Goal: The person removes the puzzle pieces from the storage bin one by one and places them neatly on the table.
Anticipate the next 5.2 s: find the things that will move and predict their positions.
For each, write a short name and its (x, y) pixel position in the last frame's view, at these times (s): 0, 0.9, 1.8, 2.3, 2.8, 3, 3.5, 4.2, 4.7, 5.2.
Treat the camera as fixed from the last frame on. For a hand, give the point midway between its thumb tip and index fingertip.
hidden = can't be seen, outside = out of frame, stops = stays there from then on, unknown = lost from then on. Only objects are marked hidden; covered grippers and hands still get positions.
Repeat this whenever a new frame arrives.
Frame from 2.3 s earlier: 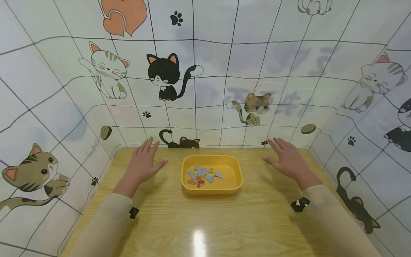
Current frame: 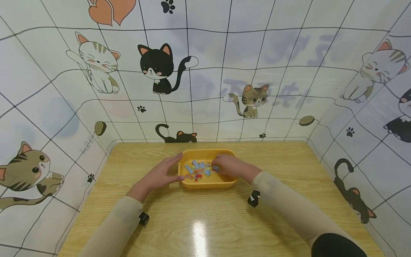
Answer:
small blue puzzle piece with red edge: (216, 168) (218, 169) (217, 166) (226, 160) (244, 153) (248, 155) (247, 161) (245, 164) stops
right hand: (217, 170) (218, 171) (217, 169) (226, 161) (243, 153) (247, 157) (246, 163) (245, 165) (245, 157) (225, 161)

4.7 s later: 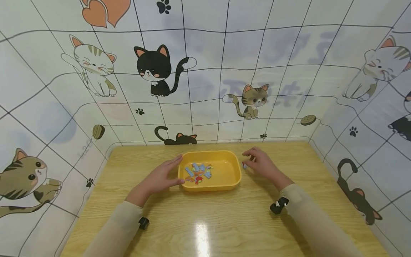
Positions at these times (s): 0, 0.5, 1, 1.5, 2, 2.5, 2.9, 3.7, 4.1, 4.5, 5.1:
blue and yellow puzzle piece: (208, 172) (208, 172) (208, 172) (207, 173) (207, 172) (210, 169) (217, 164) (245, 160) (253, 162) (255, 165) (253, 166)
right hand: (245, 159) (226, 163) (214, 170) (210, 173) (210, 173) (212, 169) (219, 163) (247, 159) (255, 161) (256, 164) (255, 166)

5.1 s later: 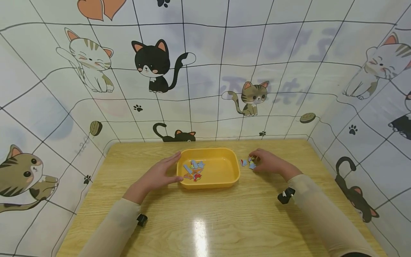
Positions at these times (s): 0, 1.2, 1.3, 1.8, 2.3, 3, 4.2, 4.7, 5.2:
rounded light blue puzzle piece: (201, 165) (201, 165) (201, 165) (201, 165) (201, 165) (201, 165) (204, 166) (208, 165) (215, 162)
right hand: (253, 164) (253, 160) (252, 158) (232, 155) (215, 160) (203, 165) (205, 168) (209, 168) (216, 163)

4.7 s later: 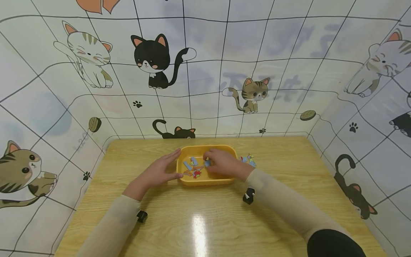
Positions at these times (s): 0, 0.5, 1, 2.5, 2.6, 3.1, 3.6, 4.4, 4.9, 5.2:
rounded light blue puzzle piece: (207, 163) (215, 159) (225, 154) (258, 155) (258, 157) (258, 160) stops
right hand: (209, 165) (216, 160) (227, 157) (259, 156) (260, 157) (260, 162) (261, 161) (235, 156) (210, 164) (203, 168)

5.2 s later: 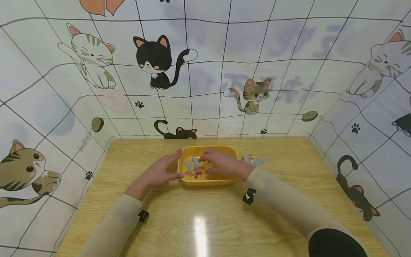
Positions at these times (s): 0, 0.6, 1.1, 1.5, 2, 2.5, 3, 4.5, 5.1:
red puzzle piece: (198, 174) (197, 174) (198, 174) (198, 174) (202, 168) (211, 159) (223, 153) (264, 151) (270, 155)
right hand: (204, 168) (199, 176) (199, 177) (200, 176) (203, 171) (212, 162) (225, 157) (265, 153) (271, 157)

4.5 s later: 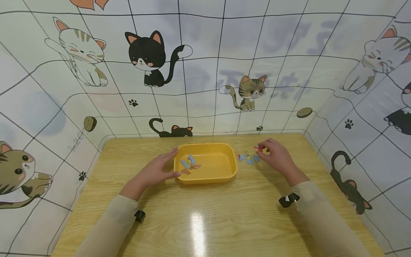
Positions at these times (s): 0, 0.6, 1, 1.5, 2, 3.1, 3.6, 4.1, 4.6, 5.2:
red puzzle piece: (259, 148) (265, 152) (265, 155) (265, 155) (265, 156) hidden (263, 156) stops
right hand: (260, 150) (267, 153) (267, 156) (265, 157) (266, 157) (231, 151) (210, 160) (199, 166) (196, 170) (195, 169)

